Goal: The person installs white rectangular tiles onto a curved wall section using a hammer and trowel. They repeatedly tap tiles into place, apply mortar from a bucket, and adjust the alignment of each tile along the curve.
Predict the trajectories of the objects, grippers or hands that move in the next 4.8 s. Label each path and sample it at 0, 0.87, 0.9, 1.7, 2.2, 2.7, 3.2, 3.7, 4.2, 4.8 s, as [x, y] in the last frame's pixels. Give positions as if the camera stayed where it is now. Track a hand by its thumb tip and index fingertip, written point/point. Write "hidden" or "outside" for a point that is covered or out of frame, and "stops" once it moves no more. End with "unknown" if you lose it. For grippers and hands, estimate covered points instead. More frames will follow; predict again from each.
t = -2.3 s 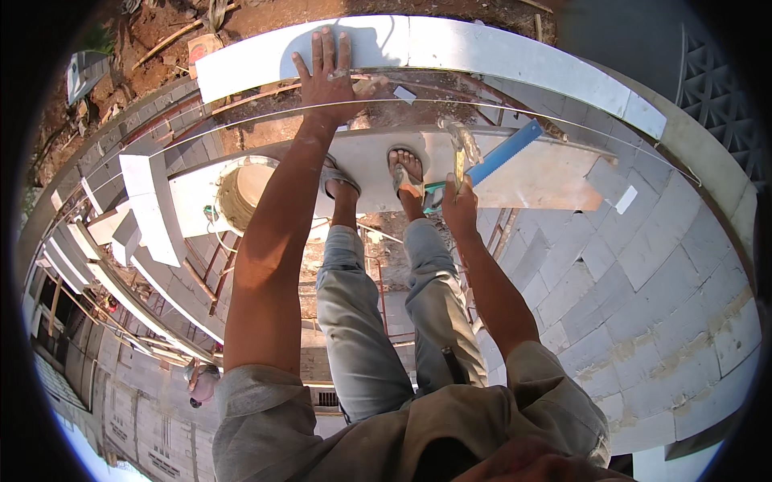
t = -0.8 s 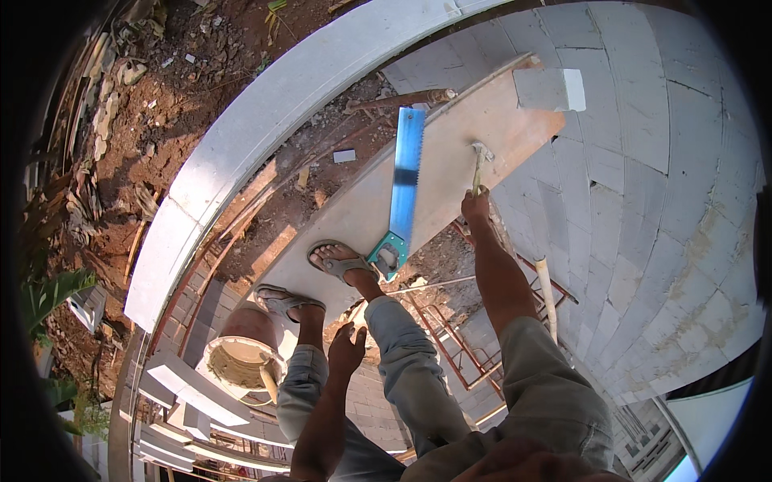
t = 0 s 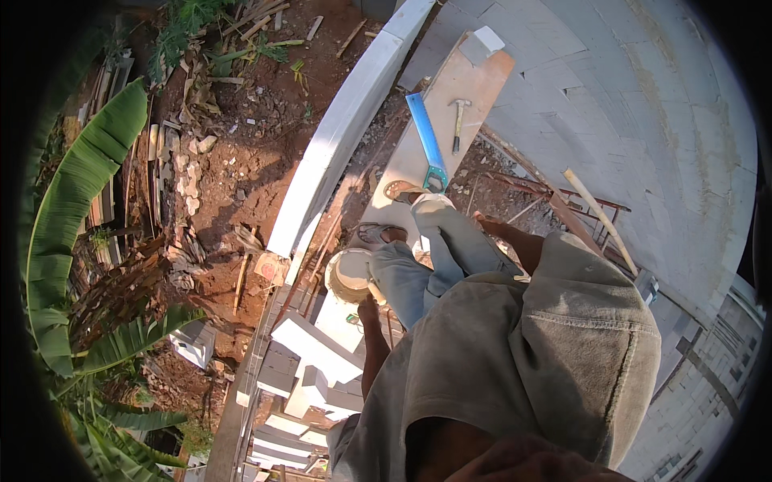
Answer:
wooden-handled trowel: [373, 289] [373, 289] [373, 289] [373, 289] [374, 267] [378, 268] [381, 239] [359, 237] [369, 171] [340, 193]
left hand: [372, 288]/[378, 294] [373, 312]/[382, 313] [366, 319]/[375, 319] [395, 289]/[396, 299] [392, 284]/[398, 274] [398, 278]/[404, 263] [397, 277]/[402, 267] [393, 277]/[402, 267] [384, 255]/[391, 240] [394, 218]/[399, 211]
right hand: [478, 214]/[480, 222] [483, 235]/[473, 244] [471, 236]/[462, 247] [414, 230]/[417, 219] [389, 270]/[395, 259] [398, 247]/[385, 248] [394, 196]/[385, 208] [372, 196]/[366, 209] [396, 149]/[394, 135] [349, 178]/[350, 162]

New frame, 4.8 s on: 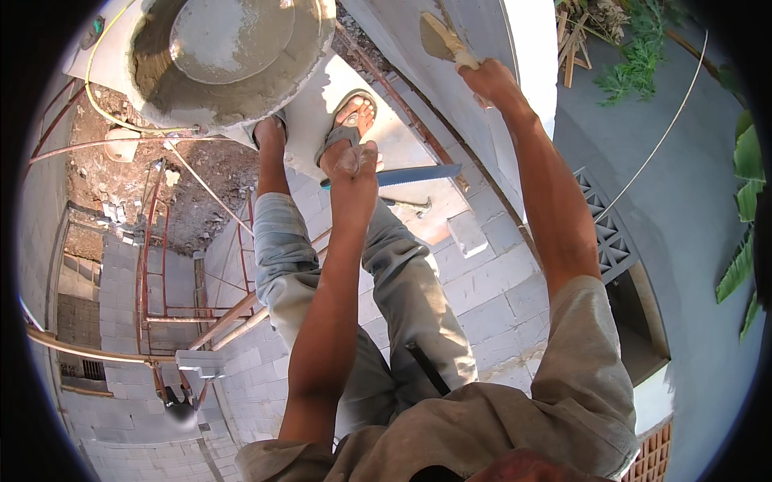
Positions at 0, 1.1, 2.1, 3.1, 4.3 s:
wooden-handled trowel: [450, 46] [315, 43] [453, 43] [313, 53] [446, 52]
left hand: [370, 147]/[372, 150] [356, 131]/[365, 136] [365, 128]/[371, 136] [351, 128]/[359, 135] [361, 127]/[363, 132]
right hand: [459, 70]/[474, 82] [393, 91]/[377, 67] [453, 61]/[465, 76] [381, 99]/[364, 79] [453, 97]/[454, 99]

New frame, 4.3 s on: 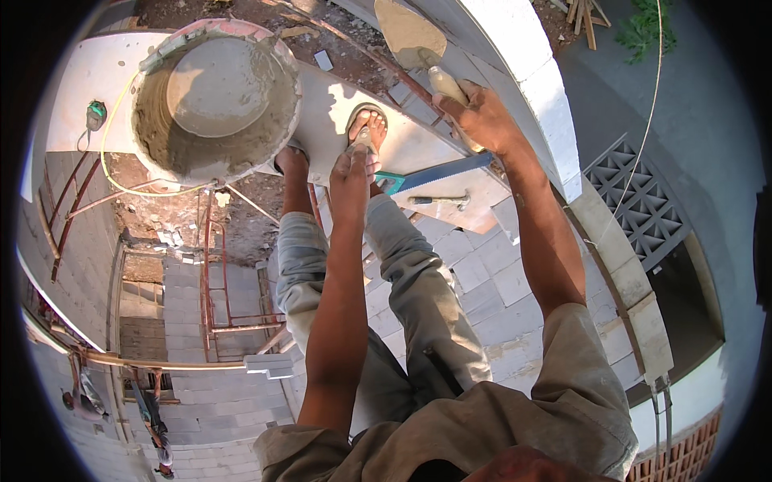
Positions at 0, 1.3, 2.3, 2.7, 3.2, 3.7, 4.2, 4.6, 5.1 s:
wooden-handled trowel: [425, 53] [428, 28] [277, 91] [360, 142] [250, 109] stops
left hand: [361, 148]/[367, 150] [359, 143]/[369, 144] [333, 142]/[356, 144] [258, 168]/[282, 161] [92, 166]/[126, 157] [179, 132]/[204, 153] [211, 132]/[182, 136] [222, 153]/[204, 152] [161, 172]/[176, 189]
right hand: [439, 101]/[447, 99] [433, 55]/[435, 54] [352, 130]/[341, 90] [424, 188]/[403, 164] [237, 226]/[242, 192] [371, 296]/[387, 276] [365, 286]/[381, 260] [361, 279]/[382, 250] [336, 271]/[367, 244]

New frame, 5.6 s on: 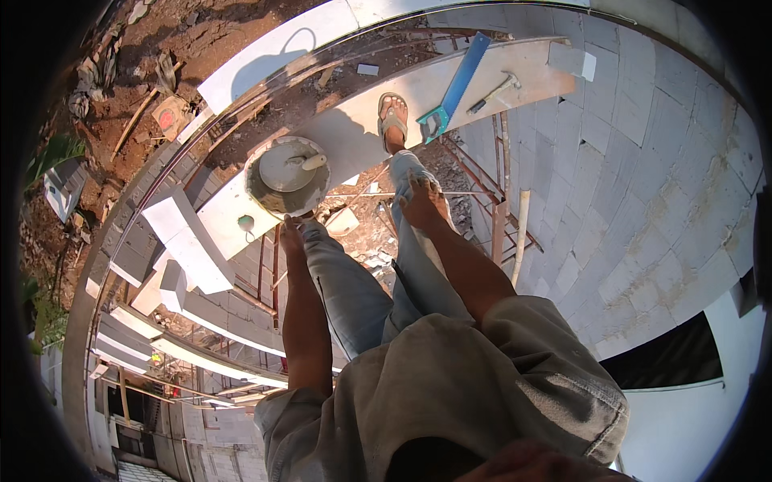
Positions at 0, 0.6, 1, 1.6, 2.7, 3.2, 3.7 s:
left hand: [282, 215]/[298, 219] [279, 221]/[289, 226] [294, 217]/[300, 221] [287, 232]/[303, 233] [297, 227]/[292, 234] [322, 82]/[300, 55] [322, 98]/[295, 61]
right hand: [400, 201]/[411, 173] [398, 201]/[407, 170] [415, 213]/[422, 183] [414, 216]/[418, 190] stops

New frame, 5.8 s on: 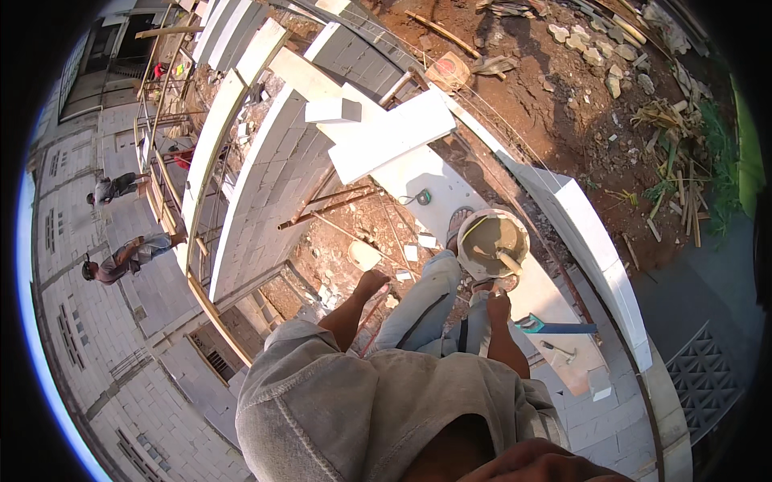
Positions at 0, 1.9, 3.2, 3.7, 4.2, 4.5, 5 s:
mortar bucket: [492, 245] [492, 246] [529, 302] stops
left hand: [384, 285]/[388, 281] [419, 250]/[400, 232] [414, 259]/[397, 246] [416, 258]/[398, 244] [383, 220]/[379, 225] [391, 147]/[386, 152] [408, 136]/[408, 140]
right hand: [490, 291]/[498, 288] [457, 239]/[457, 251] [516, 311]/[514, 312] [440, 319]/[446, 322] [459, 355]/[458, 358] [490, 324]/[470, 315] [501, 324]/[490, 306]

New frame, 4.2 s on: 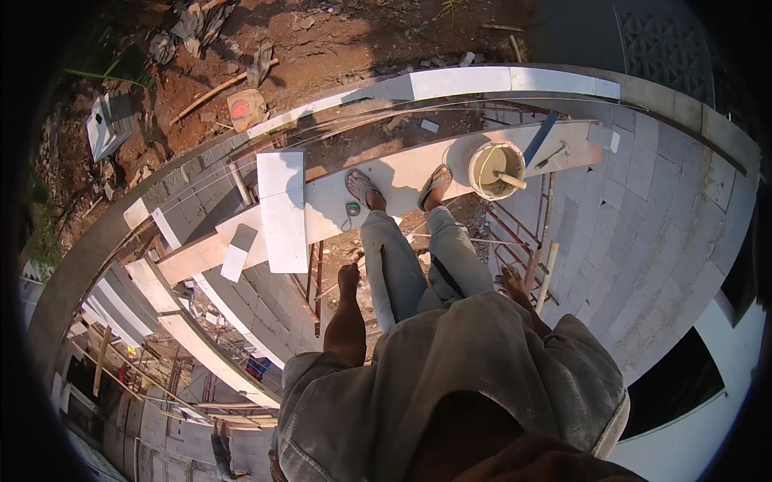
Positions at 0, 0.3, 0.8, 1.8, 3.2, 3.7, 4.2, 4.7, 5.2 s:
large white rectangular block: [283, 211] [283, 211] [283, 211] [283, 211] [283, 211] [286, 220] [288, 208] [273, 204] [276, 188]
left hand: [353, 262]/[354, 266] [294, 229]/[296, 232] [294, 220]/[297, 218] [319, 233]/[325, 234] [315, 272]/[323, 278] [291, 281]/[300, 280] [265, 282]/[272, 287] [258, 254]/[241, 268] [283, 227]/[252, 212]
right hand: [500, 267]/[501, 266] [492, 240]/[473, 246] [497, 235]/[477, 227] [493, 206]/[489, 207] [325, 154]/[335, 147] [291, 144]/[296, 139] [284, 159]/[297, 151] [283, 169]/[300, 151] [442, 232]/[453, 228]

